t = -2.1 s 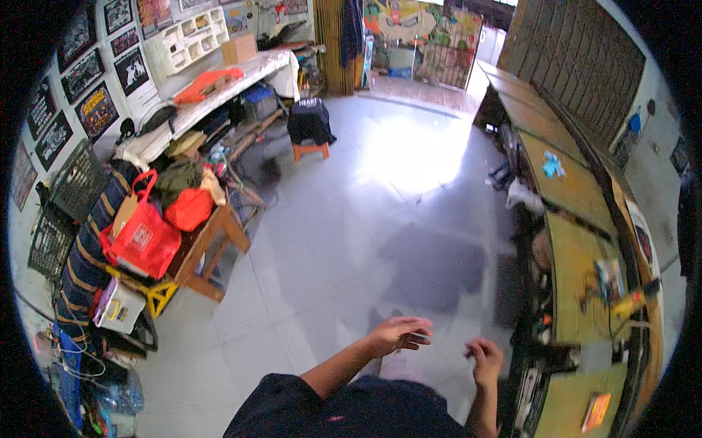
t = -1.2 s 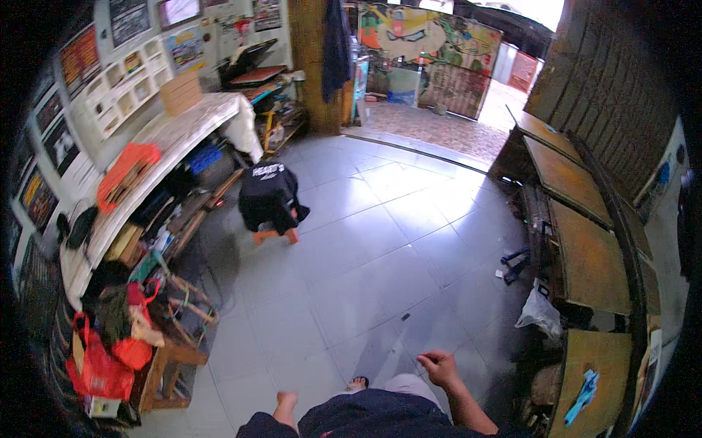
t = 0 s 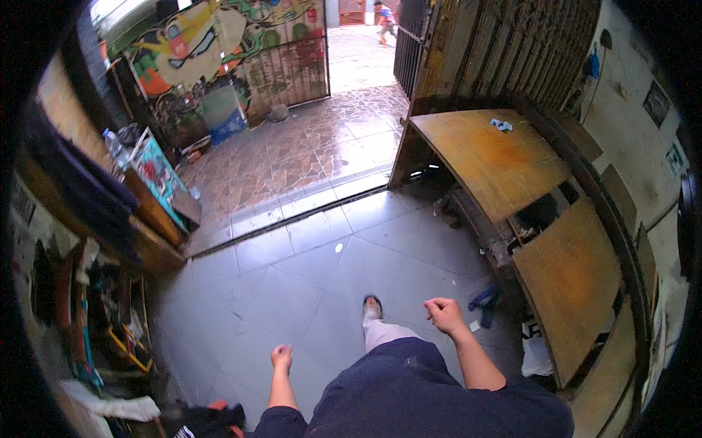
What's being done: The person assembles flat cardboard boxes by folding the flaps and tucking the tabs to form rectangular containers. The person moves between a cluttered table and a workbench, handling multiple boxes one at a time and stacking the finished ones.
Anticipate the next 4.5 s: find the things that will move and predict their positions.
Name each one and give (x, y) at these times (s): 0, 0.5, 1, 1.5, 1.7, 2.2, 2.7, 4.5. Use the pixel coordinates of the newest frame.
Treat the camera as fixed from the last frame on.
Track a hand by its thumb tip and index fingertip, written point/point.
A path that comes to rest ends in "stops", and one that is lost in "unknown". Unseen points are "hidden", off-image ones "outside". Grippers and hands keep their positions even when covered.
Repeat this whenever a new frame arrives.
left hand: (291, 348)/(286, 350) (282, 270)/(281, 272) (275, 167)/(274, 171) (361, 97)/(358, 102) (341, 105)/(337, 108) (401, 75)/(398, 78) (422, 75)/(420, 78) (501, 112)/(503, 116)
right hand: (423, 303)/(422, 307) (353, 147)/(352, 147) (371, 99)/(372, 100) (396, 85)/(397, 86) (410, 89)/(412, 90) (425, 114)/(426, 115) (470, 108)/(471, 110) (468, 88)/(466, 89)

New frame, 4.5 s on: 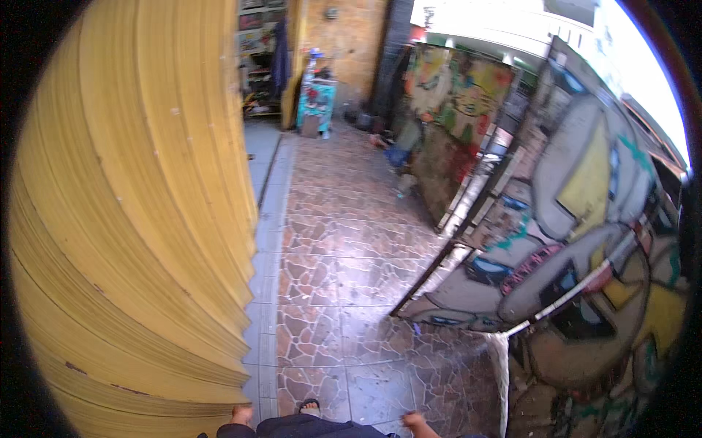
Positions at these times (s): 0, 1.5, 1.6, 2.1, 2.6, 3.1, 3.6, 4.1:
left hand: (255, 407)/(251, 413) (269, 185)/(270, 186) (265, 178)/(267, 180) (247, 174)/(248, 179) (247, 129)/(246, 132) (238, 130)/(237, 134) (212, 132)/(210, 135) (194, 129)/(194, 131)
right hand: (397, 419)/(400, 419) (332, 189)/(336, 190) (329, 180)/(332, 181) (283, 133)/(285, 135) (300, 134)/(303, 136) (277, 117)/(278, 119) (234, 112)/(234, 114) (226, 115)/(227, 116)

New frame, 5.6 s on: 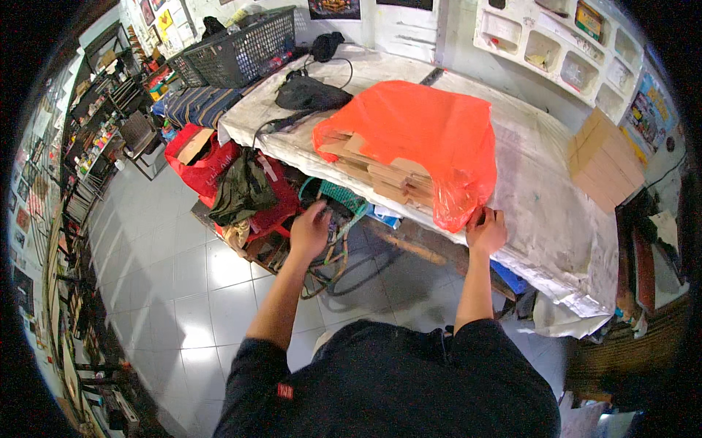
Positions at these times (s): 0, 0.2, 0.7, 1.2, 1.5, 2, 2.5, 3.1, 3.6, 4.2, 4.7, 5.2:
brown cardboard mailer box: hidden (380, 163) (381, 160) (374, 172) (373, 171) (349, 171) (354, 171) (353, 204) (319, 225) (297, 263) (266, 310) (323, 145)
left hand: (326, 217)/(322, 205) (349, 164)/(348, 145) (329, 156)/(330, 151) (308, 169)/(310, 156) (345, 184)/(363, 166) (314, 191)/(329, 170) (327, 193)/(344, 174) (335, 258)/(335, 249) (282, 287)/(288, 287) (218, 300)/(248, 281) (211, 315)/(236, 300) (219, 176)/(245, 147)
right hand: (479, 211)/(484, 211) (479, 213)/(483, 213) (476, 219)/(484, 214) (503, 221)/(512, 209) (508, 216)/(513, 212) (510, 216)/(514, 215) (456, 198)/(462, 195) (474, 202)/(478, 199) (463, 234)/(453, 231) (356, 305)/(358, 284) (331, 348)/(335, 329) (463, 319)/(467, 297)

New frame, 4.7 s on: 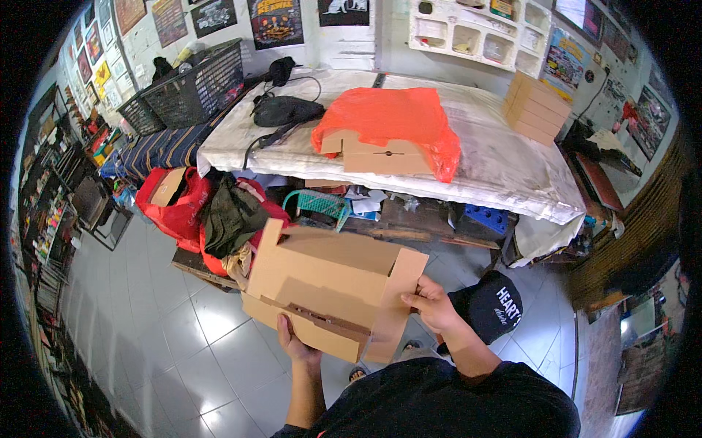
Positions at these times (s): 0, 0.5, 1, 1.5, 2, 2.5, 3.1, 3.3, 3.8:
brown cardboard mailer box: (331, 288) (370, 117) (394, 99) (393, 120) (388, 105) (388, 101) (370, 105) stops
left hand: (274, 318)/(289, 298) (302, 143)/(303, 128) (380, 104)/(387, 113) (371, 151)/(375, 134) (361, 116)/(361, 119) (361, 125)/(362, 123) (345, 148)/(327, 129) (341, 153)/(332, 131) (332, 137)/(335, 128)
right hand: (405, 293)/(400, 278) (491, 221)/(484, 209) (438, 133)/(434, 108) (450, 147)/(442, 130) (452, 131)/(449, 126) (438, 107)/(435, 101) (417, 126)/(418, 118) stops

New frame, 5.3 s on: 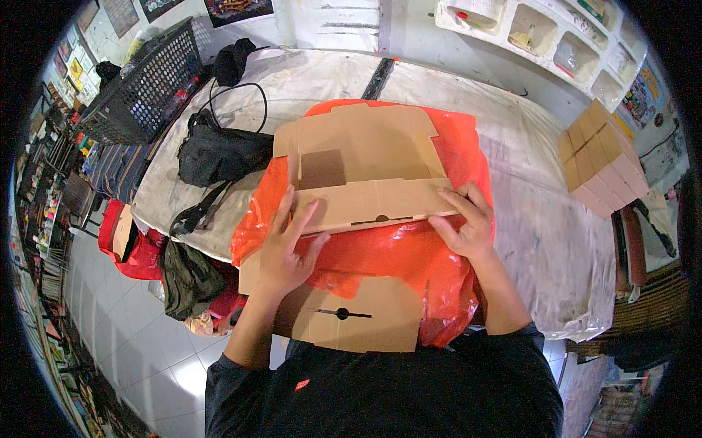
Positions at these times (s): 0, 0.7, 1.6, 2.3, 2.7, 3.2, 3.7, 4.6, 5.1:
brown cardboard mailer box: (362, 170) (358, 172) (361, 177) (350, 263) (387, 393) outside outside outside outside
left hand: (321, 236)/(307, 200) (311, 232)/(312, 212) (351, 232)/(351, 227) (283, 278)/(268, 232) (321, 431)/(324, 413) outside outside outside outside
right hand: (432, 218)/(444, 192) (424, 219)/(443, 172) (424, 230)/(430, 218) (460, 303)/(467, 286) (500, 359)/(477, 338) outside outside outside outside

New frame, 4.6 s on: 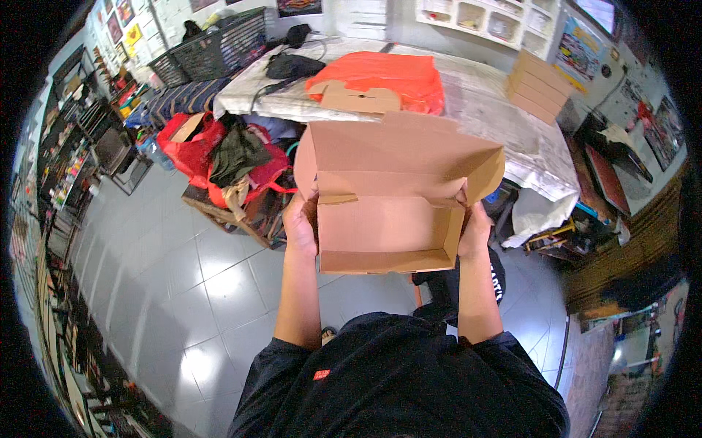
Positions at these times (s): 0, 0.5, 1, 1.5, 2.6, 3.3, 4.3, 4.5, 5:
brown cardboard mailer box: (389, 203) (449, 255) (427, 291) (429, 293) (423, 303) (418, 306) (385, 347) (372, 359) (292, 413)
left hand: (300, 185)/(324, 178) (396, 244)/(396, 230) (348, 261)/(377, 258) (374, 284)/(377, 265) (419, 294)/(409, 294) (415, 297)/(402, 293) (376, 332)/(371, 330) (361, 352)/(354, 350) (277, 421)/(278, 418)
right hand: (476, 193)/(461, 179) (502, 252)/(490, 241) (481, 284)/(472, 268) (486, 281)/(468, 265) (434, 295)/(435, 290) (427, 292)/(431, 285) (390, 322)/(391, 319) (367, 338)/(368, 333) (277, 409)/(277, 399)

